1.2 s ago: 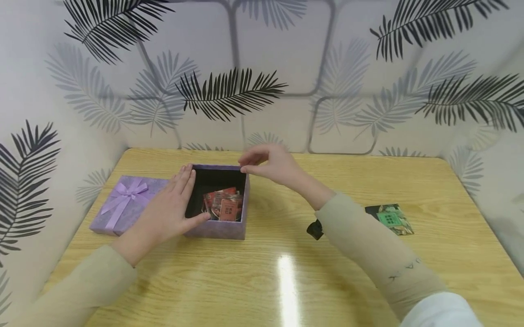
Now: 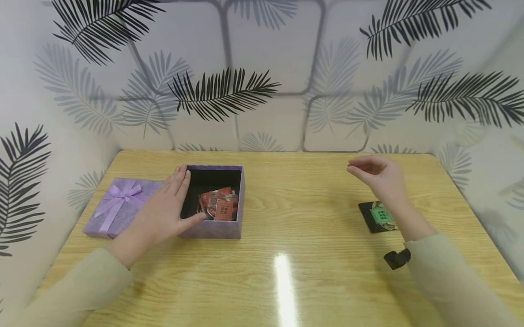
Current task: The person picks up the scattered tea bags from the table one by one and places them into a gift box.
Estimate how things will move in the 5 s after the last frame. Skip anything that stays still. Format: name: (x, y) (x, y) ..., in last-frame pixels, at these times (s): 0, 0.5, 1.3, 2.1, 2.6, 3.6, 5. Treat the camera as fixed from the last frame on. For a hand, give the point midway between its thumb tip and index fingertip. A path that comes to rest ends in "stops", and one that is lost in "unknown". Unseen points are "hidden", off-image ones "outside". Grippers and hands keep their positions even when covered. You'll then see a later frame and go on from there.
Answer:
green and black tea bag: (379, 216) (379, 216) (379, 216) (381, 217) (380, 216) (380, 209) (304, 153)
right hand: (343, 165) (374, 181) (389, 197) (380, 203) (376, 206) (376, 197) (298, 143)

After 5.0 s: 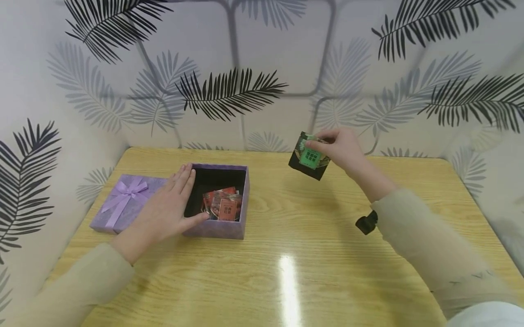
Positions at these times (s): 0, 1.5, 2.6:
green and black tea bag: (310, 156) (219, 194) (225, 210)
right hand: (305, 145) (216, 185) (218, 195)

